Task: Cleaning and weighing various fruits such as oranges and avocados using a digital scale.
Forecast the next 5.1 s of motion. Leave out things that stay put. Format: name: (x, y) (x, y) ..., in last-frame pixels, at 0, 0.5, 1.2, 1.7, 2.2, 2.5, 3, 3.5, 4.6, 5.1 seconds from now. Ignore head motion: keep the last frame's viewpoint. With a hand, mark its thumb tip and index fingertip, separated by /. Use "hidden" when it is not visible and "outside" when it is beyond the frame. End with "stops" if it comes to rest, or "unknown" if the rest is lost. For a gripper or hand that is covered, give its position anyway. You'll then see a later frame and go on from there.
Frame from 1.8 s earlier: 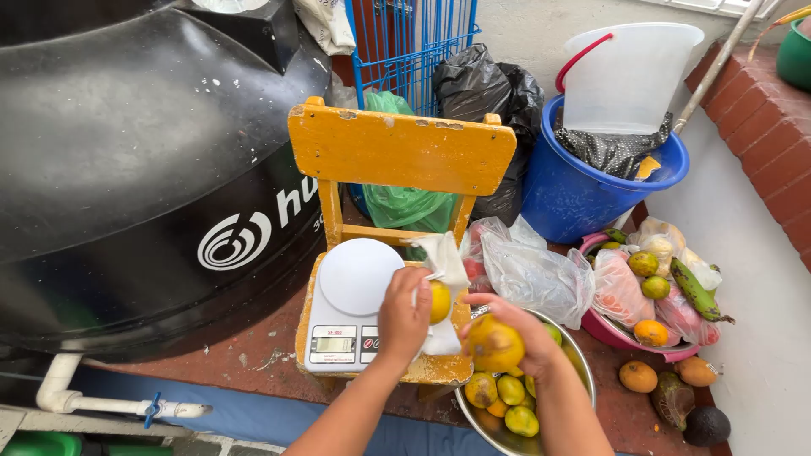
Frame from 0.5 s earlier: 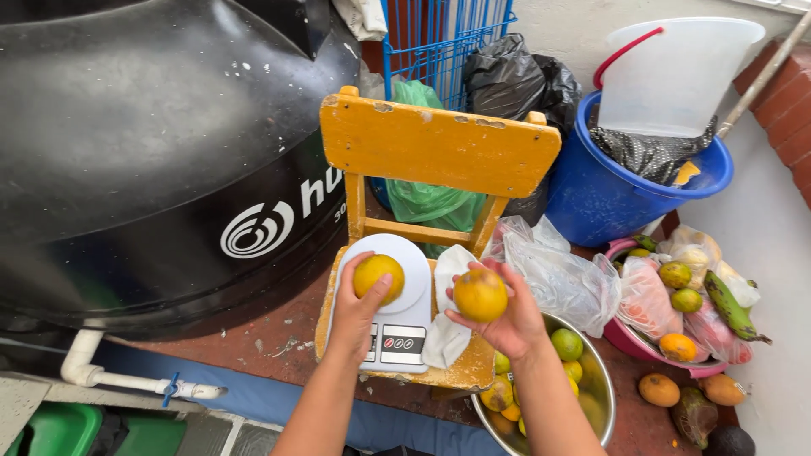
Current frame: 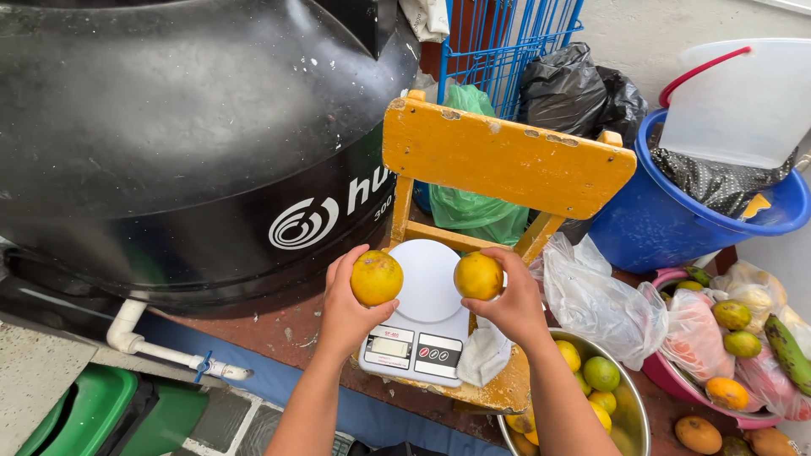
yellow orange with small scuffs: (376, 277) (378, 275) (428, 285) (456, 240) (451, 244) (396, 264) (378, 288) (368, 287) (366, 299) (368, 303)
yellow orange with brown patch: (478, 276) (462, 273) (503, 313) (633, 168) (591, 131) (520, 269) (488, 326) (519, 335) (499, 359) (483, 302)
white cloth: (483, 352) (483, 352) (485, 326) (587, 154) (539, 149) (548, 151) stops
left hand: (395, 304)/(367, 248) (388, 304)/(375, 247) (437, 317)/(429, 258) (469, 276)/(455, 206) (466, 280)/(447, 208) (418, 288)/(386, 237) (391, 296)/(372, 270) (387, 300)/(361, 266) (384, 312)/(360, 276) (392, 327)/(360, 277)
right hand: (465, 302)/(485, 253) (463, 299)/(458, 248) (493, 325)/(507, 294) (601, 202)/(653, 130) (562, 158)/(614, 101) (508, 298)/(534, 238) (492, 323)/(482, 304) (523, 336)/(519, 302) (495, 400)/(480, 323) (475, 327)/(485, 278)

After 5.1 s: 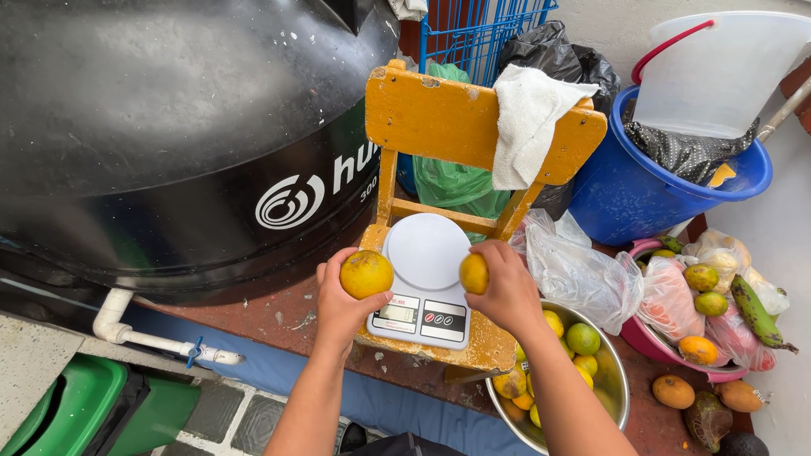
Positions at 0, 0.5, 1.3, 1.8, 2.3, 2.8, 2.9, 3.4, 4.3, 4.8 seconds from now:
yellow orange with small scuffs: (366, 275) (361, 279) (357, 282) (347, 282) (336, 294) (319, 295) (318, 293) (332, 281) (344, 263) (401, 253)
yellow orange with brown patch: (475, 272) (446, 245) (443, 241) (444, 244) (444, 244) (444, 244) (444, 244) (444, 244) (444, 244) (488, 243)
left hand: (390, 296)/(358, 251) (384, 304)/(353, 254) (381, 309)/(351, 255) (364, 292)/(339, 259) (315, 277)/(335, 259) (286, 276)/(320, 256) (283, 276)/(314, 256) (303, 281)/(330, 252) (372, 292)/(331, 235) (407, 286)/(393, 227)
right hand: (469, 294)/(477, 248) (446, 267)/(443, 224) (442, 274)/(441, 213) (503, 265)/(508, 252) (502, 270)/(506, 257) (499, 272)/(500, 260) (498, 273)/(500, 261) (498, 273)/(500, 262) (459, 270)/(475, 234) (468, 255)/(499, 225)

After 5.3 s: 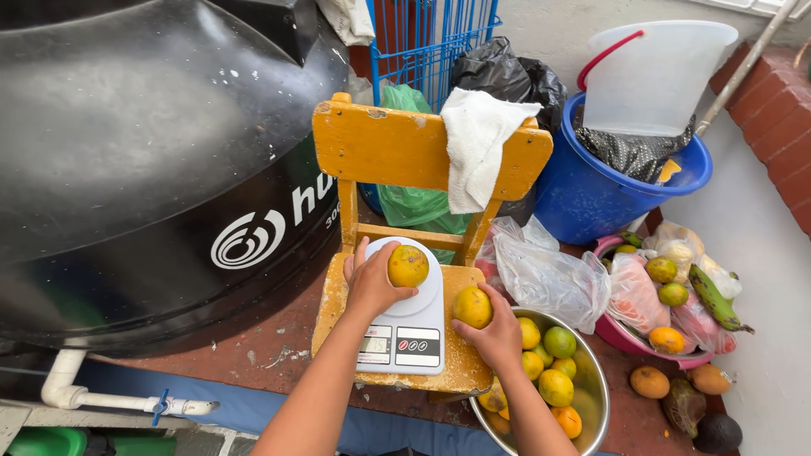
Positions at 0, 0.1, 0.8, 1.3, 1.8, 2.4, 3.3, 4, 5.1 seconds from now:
yellow orange with small scuffs: (407, 266) (408, 265) (407, 266) (407, 266) (407, 266) (407, 266) (407, 266) (412, 266) (381, 264)
yellow orange with brown patch: (471, 308) (471, 307) (473, 306) (470, 305) (471, 306) (472, 306) (472, 307) (470, 307) (433, 269)
left hand: (415, 297)/(398, 245) (415, 296)/(398, 245) (360, 293)/(345, 264) (331, 303)/(329, 291) (328, 307)/(329, 297) (330, 308)/(331, 297) (335, 308)/(336, 297) (425, 289)/(400, 235) (388, 295)/(370, 242)
right hand: (456, 324)/(482, 284) (455, 324)/(480, 283) (455, 319)/(482, 282) (453, 319)/(481, 281) (454, 320)/(481, 283) (454, 320)/(482, 284) (454, 320)/(483, 283) (454, 322)/(482, 284) (419, 290)/(441, 239)

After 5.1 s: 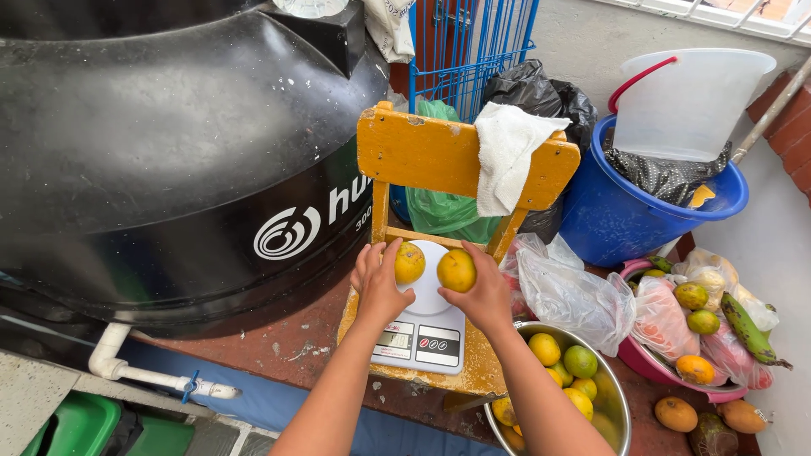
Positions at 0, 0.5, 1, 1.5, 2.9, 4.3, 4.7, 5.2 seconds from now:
yellow orange with small scuffs: (407, 262) (400, 263) (400, 263) (400, 263) (400, 263) (407, 268) (462, 273) (561, 392)
yellow orange with brown patch: (456, 270) (445, 270) (445, 271) (445, 271) (445, 271) (443, 276) (559, 348) (634, 449)
left hand: (412, 294)/(398, 242) (387, 305)/(374, 261) (379, 306)/(363, 267) (378, 303)/(369, 274) (375, 303)/(370, 278) (414, 291)/(414, 248) (450, 265)/(467, 251) (555, 371)/(559, 373)
right hand: (442, 289)/(466, 242) (433, 296)/(458, 239) (470, 286)/(483, 267) (475, 287)/(478, 274) (472, 293)/(475, 281) (428, 291)/(452, 251) (592, 339)/(573, 318) (672, 453)/(656, 436)

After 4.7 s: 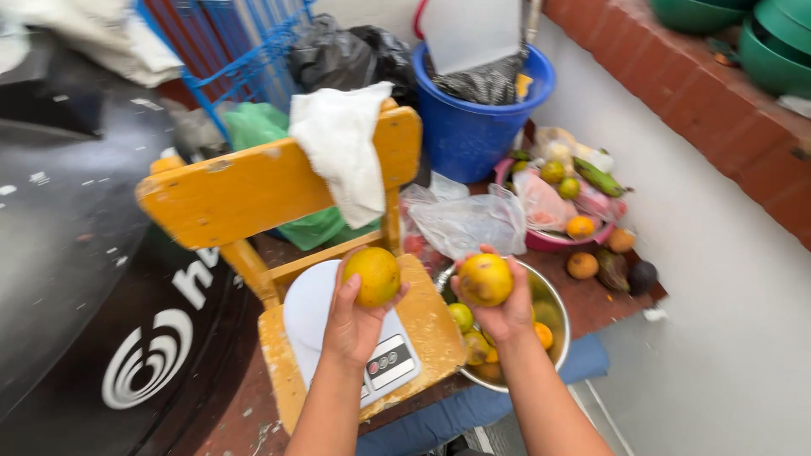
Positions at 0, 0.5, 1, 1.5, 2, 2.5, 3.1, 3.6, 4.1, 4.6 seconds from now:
yellow orange with small scuffs: (371, 276) (503, 304) (504, 360) (502, 354) (499, 348) stops
yellow orange with brown patch: (485, 280) (570, 307) (531, 293) (528, 291) (537, 290) stops
empty translucent plastic bag: (471, 223) (471, 223) (471, 223) (471, 223) (458, 229) (507, 259) (565, 232) (577, 249) (560, 258) (529, 266)
left hand: (356, 277)/(363, 249) (488, 291)/(492, 289) (507, 354)/(495, 331) (507, 339)/(492, 321) (481, 263)/(465, 261) (470, 283)/(472, 273) (585, 238)/(563, 215) (546, 259)/(555, 261) (528, 246)/(520, 248) (510, 255)/(506, 257)
right hand: (506, 259)/(483, 248) (591, 295)/(576, 290) (530, 299)/(523, 280) (520, 293)/(515, 277) (474, 266)/(470, 261) (531, 254)/(535, 218) (556, 242)/(556, 229) (589, 258)/(580, 247) (557, 266)/(563, 263) (520, 274)/(526, 262)

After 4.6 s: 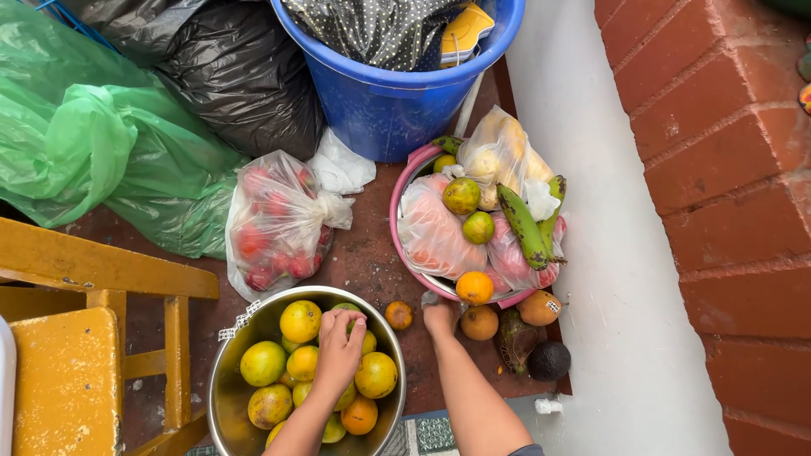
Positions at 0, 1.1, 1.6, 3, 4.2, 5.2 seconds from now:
small orange with sticker: (474, 288) (416, 322) (374, 330) outside outside outside
blotchy green-brown orange: (461, 195) (461, 195) (461, 195) (323, 346) outside outside
small green orange: (478, 227) (478, 227) (476, 225) (353, 392) outside outside
left hand: (361, 322)/(361, 318) (432, 355)/(419, 298) (375, 316)/(384, 310) (188, 427)/outside outside outside
right hand: (427, 302)/(443, 286) (448, 308)/(425, 290) (462, 231)/(482, 205) (351, 368)/(311, 321) outside outside

